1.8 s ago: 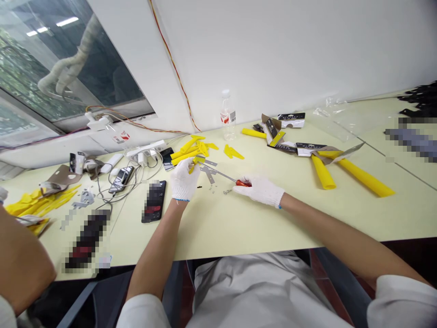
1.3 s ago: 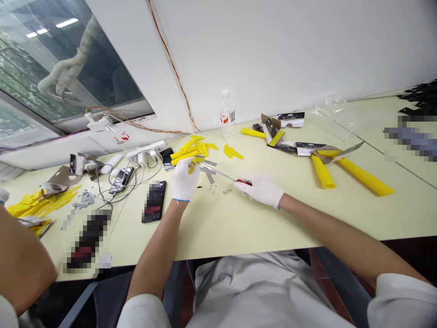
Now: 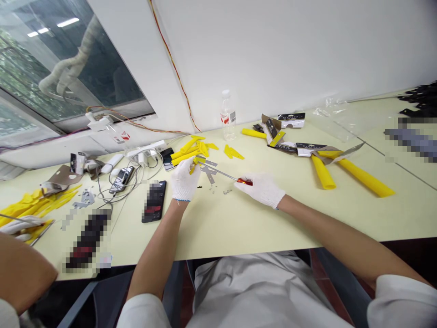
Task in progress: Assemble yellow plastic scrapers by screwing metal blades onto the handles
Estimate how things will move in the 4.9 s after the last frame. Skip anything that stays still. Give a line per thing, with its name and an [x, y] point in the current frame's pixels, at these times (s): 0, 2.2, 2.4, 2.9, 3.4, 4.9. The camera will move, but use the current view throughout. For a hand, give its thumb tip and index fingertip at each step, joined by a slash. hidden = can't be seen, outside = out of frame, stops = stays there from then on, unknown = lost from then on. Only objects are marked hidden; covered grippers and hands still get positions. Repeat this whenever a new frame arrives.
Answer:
red-handled screwdriver: [233, 178] [235, 182] [235, 182] [236, 176] [252, 157] [255, 158]
yellow plastic scraper: [195, 165] [196, 166] [195, 166] [190, 163] [191, 184] [190, 174]
left hand: [195, 166]/[196, 159] [202, 165]/[198, 158] [202, 164]/[198, 158] [191, 163]/[192, 156] [194, 164]/[193, 157] [192, 158]/[187, 160]
right hand: [235, 184]/[241, 189] [232, 181]/[242, 194] [232, 181]/[242, 193] [235, 178]/[242, 188] [260, 160]/[263, 163] unknown

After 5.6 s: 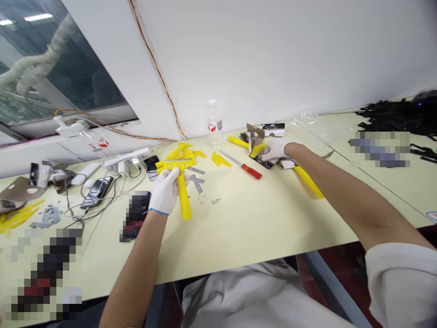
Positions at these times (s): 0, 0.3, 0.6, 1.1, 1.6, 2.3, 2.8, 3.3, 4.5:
yellow plastic scraper: [182, 185] [182, 185] [183, 186] [182, 186] [186, 180] [188, 170] [221, 162] [282, 182] hidden
cardboard blade sleeve: [266, 161] [262, 160] [260, 161] [257, 163] [243, 163] [202, 181] [225, 157] [317, 169] [270, 170]
left hand: [180, 167]/[176, 170] [181, 167]/[177, 171] [177, 166]/[180, 166] [181, 167]/[178, 170] [175, 166]/[172, 165] [179, 167]/[169, 176] [234, 159]/[229, 164] [191, 162]/[189, 160] [181, 175]/[181, 168]
right hand: [262, 159]/[267, 158] [253, 162]/[261, 159] unknown

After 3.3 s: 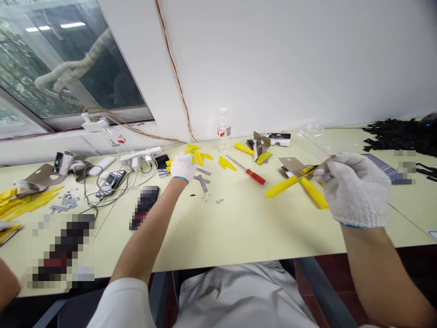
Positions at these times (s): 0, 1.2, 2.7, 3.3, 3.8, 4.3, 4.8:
yellow plastic scraper: [283, 186] hidden [291, 192] stops
cardboard blade sleeve: [311, 171] [272, 173] stops
yellow plastic scraper handle: [197, 158] [194, 162] [201, 172] [205, 176] stops
left hand: [199, 162]/[198, 161] [190, 174]/[190, 167] [193, 180]/[195, 172] [198, 183]/[201, 177] stops
right hand: [324, 164]/[333, 162] [253, 174]/[252, 174] unknown

